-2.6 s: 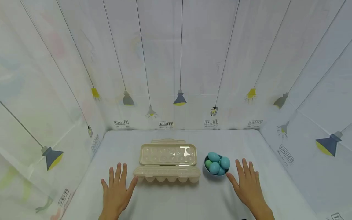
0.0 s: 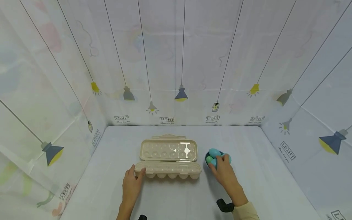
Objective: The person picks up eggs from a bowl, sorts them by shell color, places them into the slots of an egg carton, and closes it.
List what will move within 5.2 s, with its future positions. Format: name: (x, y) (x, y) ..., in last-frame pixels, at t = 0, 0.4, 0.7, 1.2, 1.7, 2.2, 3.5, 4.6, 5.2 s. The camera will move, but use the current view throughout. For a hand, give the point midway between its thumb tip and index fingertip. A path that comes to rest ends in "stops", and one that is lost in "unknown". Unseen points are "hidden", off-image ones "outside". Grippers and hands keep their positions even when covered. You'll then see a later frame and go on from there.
blue egg: (216, 163) (215, 163) (215, 163) (215, 163) (215, 162) (214, 161) (174, 151) (142, 166) (141, 169)
left hand: (144, 165) (144, 168) (144, 172) (144, 177) stops
right hand: (217, 160) (216, 160) (216, 160) (216, 160) (216, 160) (215, 158) (176, 150) (145, 165) (145, 167)

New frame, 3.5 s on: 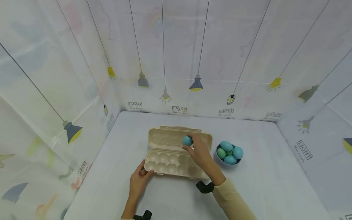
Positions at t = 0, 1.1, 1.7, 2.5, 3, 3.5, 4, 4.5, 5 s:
blue egg: (188, 141) (154, 153) (153, 156) stops
right hand: (189, 141) (157, 153) (157, 155) (157, 155) (157, 153) (156, 148) (165, 142) (193, 138) (214, 141)

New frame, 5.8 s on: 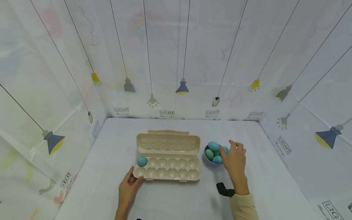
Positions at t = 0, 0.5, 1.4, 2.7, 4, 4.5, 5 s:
blue egg: (225, 151) (225, 151) (224, 151) (226, 144) (175, 148) (157, 153) (152, 159)
right hand: (229, 143) (226, 149) (228, 149) (230, 141) (177, 146) (159, 152) (155, 158)

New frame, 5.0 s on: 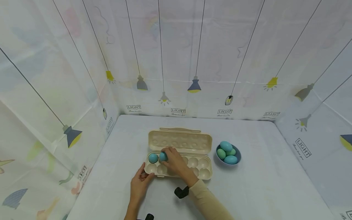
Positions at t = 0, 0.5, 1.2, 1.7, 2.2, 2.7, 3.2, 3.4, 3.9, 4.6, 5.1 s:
right hand: (166, 155) (166, 157) (166, 157) (166, 156) (168, 152) (180, 141) (207, 128) (218, 125) (230, 132) (227, 142) (228, 142)

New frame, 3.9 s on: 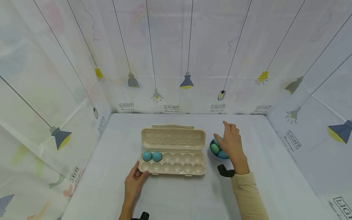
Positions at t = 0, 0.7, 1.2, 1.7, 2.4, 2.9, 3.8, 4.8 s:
blue egg: (217, 141) (218, 140) (218, 140) (218, 140) (213, 137) (201, 137) (175, 146) (167, 155)
right hand: (223, 127) (220, 138) (221, 137) (221, 137) (215, 133) (203, 134) (177, 144) (170, 153)

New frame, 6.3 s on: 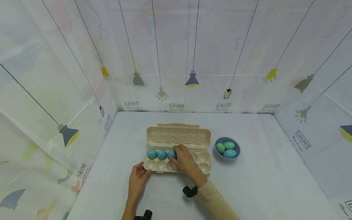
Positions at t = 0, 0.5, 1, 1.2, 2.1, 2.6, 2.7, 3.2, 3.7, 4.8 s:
blue egg: (230, 153) (230, 153) (230, 153) (230, 153) (229, 153) (228, 154) (228, 154) (229, 154) (230, 152) (201, 145)
right hand: (176, 152) (185, 147) (207, 141) (218, 142) (233, 151) (232, 154) (232, 154) (232, 153) (232, 150) (203, 144)

